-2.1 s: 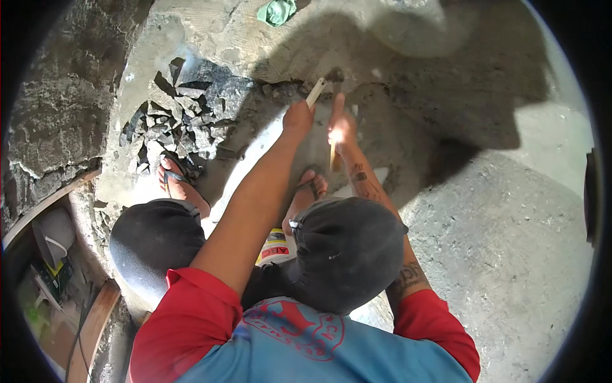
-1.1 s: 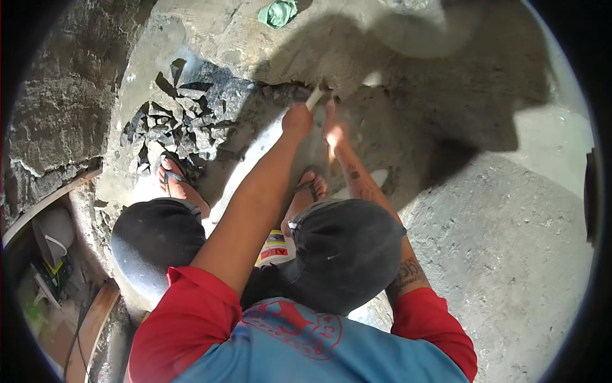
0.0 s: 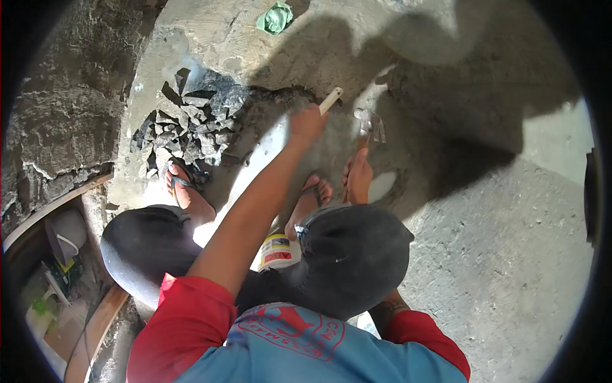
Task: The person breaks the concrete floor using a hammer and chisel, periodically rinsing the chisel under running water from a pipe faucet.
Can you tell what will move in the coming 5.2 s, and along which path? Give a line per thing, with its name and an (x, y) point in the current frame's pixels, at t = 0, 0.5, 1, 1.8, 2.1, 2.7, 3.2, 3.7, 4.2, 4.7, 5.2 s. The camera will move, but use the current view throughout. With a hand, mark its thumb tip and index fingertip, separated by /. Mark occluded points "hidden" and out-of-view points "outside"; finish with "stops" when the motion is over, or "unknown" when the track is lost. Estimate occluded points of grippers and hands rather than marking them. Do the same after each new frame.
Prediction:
wooden-handled claw hammer: (362, 144) (348, 123) (365, 109) (356, 118) (370, 115) (364, 110) (371, 136) (408, 168) (541, 237) (378, 123) (399, 113)
white-handled chisel scraper: (325, 105) (324, 105) (324, 105) (324, 105) (323, 104) (323, 102) (317, 105) (247, 119) (260, 167) (265, 165) (274, 163)
left hand: (326, 115)/(313, 114) (325, 113)/(314, 113) (324, 115)/(314, 115) (324, 114)/(314, 114) (322, 114)/(313, 113) (325, 110)/(314, 112) (313, 121)/(306, 118) (249, 132)/(245, 132) (269, 175)/(259, 178) (271, 175)/(262, 177) (279, 173)/(268, 175)
right hand: (366, 150)/(349, 164) (352, 112)/(341, 132) (369, 109)/(355, 129) (355, 113)/(340, 130) (364, 109)/(346, 129) (363, 102)/(348, 127) (379, 135)/(358, 154) (392, 186)/(381, 199) (534, 206)/(503, 234) (368, 94)/(368, 127) (407, 106)/(397, 119)

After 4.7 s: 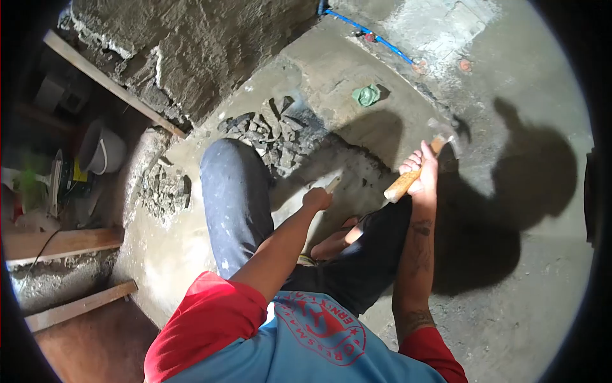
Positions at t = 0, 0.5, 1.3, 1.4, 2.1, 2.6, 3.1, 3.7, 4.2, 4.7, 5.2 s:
wooden-handled claw hammer: (427, 156) (435, 164) (438, 162) (439, 162) (438, 163) (436, 163) (435, 162) (433, 161) (435, 161) (434, 160) (431, 150)
white-handled chisel scraper: (330, 188) (336, 190) (334, 190) (335, 189) (334, 191) (335, 192) (336, 193) (336, 193) (335, 193) (343, 178) (331, 143)
left hand: (333, 196)/(322, 197) (338, 198)/(326, 199) (332, 200)/(328, 198) (333, 202)/(329, 201) (333, 203)/(328, 201) (337, 202)/(328, 202) (338, 201)/(324, 202) (338, 200)/(325, 203) (338, 201)/(324, 202) (344, 188)/(333, 188) (333, 148)/(324, 150)
right hand: (426, 141)/(423, 157) (440, 162)/(434, 165) (430, 158)/(429, 158) (431, 159)/(429, 158) (430, 158)/(430, 159) (432, 159)/(428, 161) (432, 161)/(429, 168) (432, 160)/(429, 165) (431, 159)/(427, 166) (433, 155)/(425, 161) (429, 146)/(422, 146)

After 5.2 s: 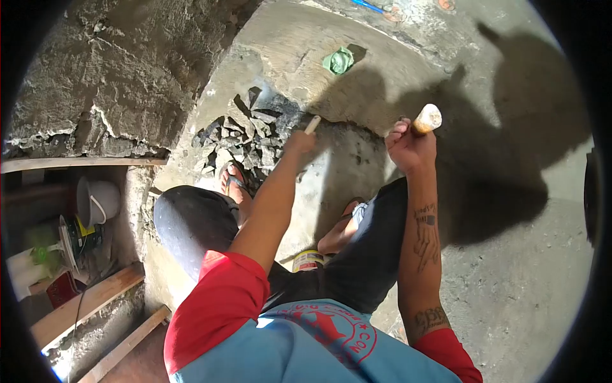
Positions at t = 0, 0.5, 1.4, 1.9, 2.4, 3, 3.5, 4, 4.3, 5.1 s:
wooden-handled claw hammer: (423, 124) (412, 116) (383, 116) (393, 111) (370, 80) (375, 93) (363, 92) stops
white-handled chisel scraper: (310, 128) (273, 117) (154, 280) (206, 330) (140, 238) (121, 235) (166, 116) (184, 117) stops
left hand: (312, 134)/(304, 138) (279, 128)/(273, 128) (160, 276)/(159, 277) (211, 327)/(214, 331) (144, 239)/(145, 247) (123, 229)/(134, 233) (169, 131)/(168, 132) (189, 124)/(177, 141) (188, 120)/(174, 139) (191, 122)/(180, 137)
right hand: (419, 119)/(410, 123) (399, 121)/(398, 121) (372, 110)/(370, 115) (387, 109)/(380, 108) (363, 84)/(355, 86) (369, 92)/(362, 96) (357, 92)/(349, 95) (364, 92)/(350, 100) stops

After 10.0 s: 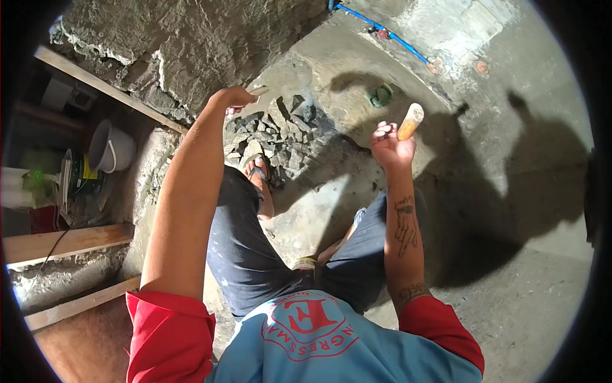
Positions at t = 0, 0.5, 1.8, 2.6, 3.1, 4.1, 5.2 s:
wooden-handled claw hammer: (407, 126) (430, 132) (421, 129) (307, 102) (302, 101) (318, 103) (316, 101)
white-handled chisel scraper: (256, 93) (260, 88) (261, 53) outside outside outside outside
left hand: (261, 100)/(240, 109) (264, 97)/(243, 105) (256, 64)/(243, 65) outside outside outside outside
right hand: (406, 125)/(395, 128) (426, 131)/(418, 131) (421, 129)/(413, 133) (300, 101)/(300, 105) (299, 100)/(292, 104) (318, 100)/(310, 102) (315, 99)/(307, 103)

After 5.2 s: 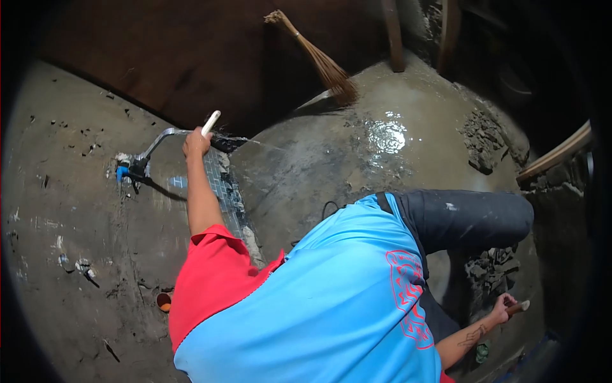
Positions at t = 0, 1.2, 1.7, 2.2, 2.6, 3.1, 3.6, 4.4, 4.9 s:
wooden-handled claw hammer: (514, 308) (513, 315) (511, 330) outside outside outside outside outside outside
white-handled chisel scraper: (208, 127) (130, 132) (216, 18) (518, 113) (534, 307) (477, 307) (492, 307) (493, 302) (494, 299)
left hand: (209, 136)/(202, 132) (140, 140)/(137, 146) (226, 25)/(216, 33) (513, 111)/(515, 100) (540, 299)/(543, 298) (477, 303)/(480, 300) (495, 300)/(498, 298) (494, 296)/(497, 294) (495, 294)/(499, 290)
right hand: (516, 308)/(517, 301) (515, 313)/(514, 309) (513, 330)/(514, 322) outside outside outside outside outside outside

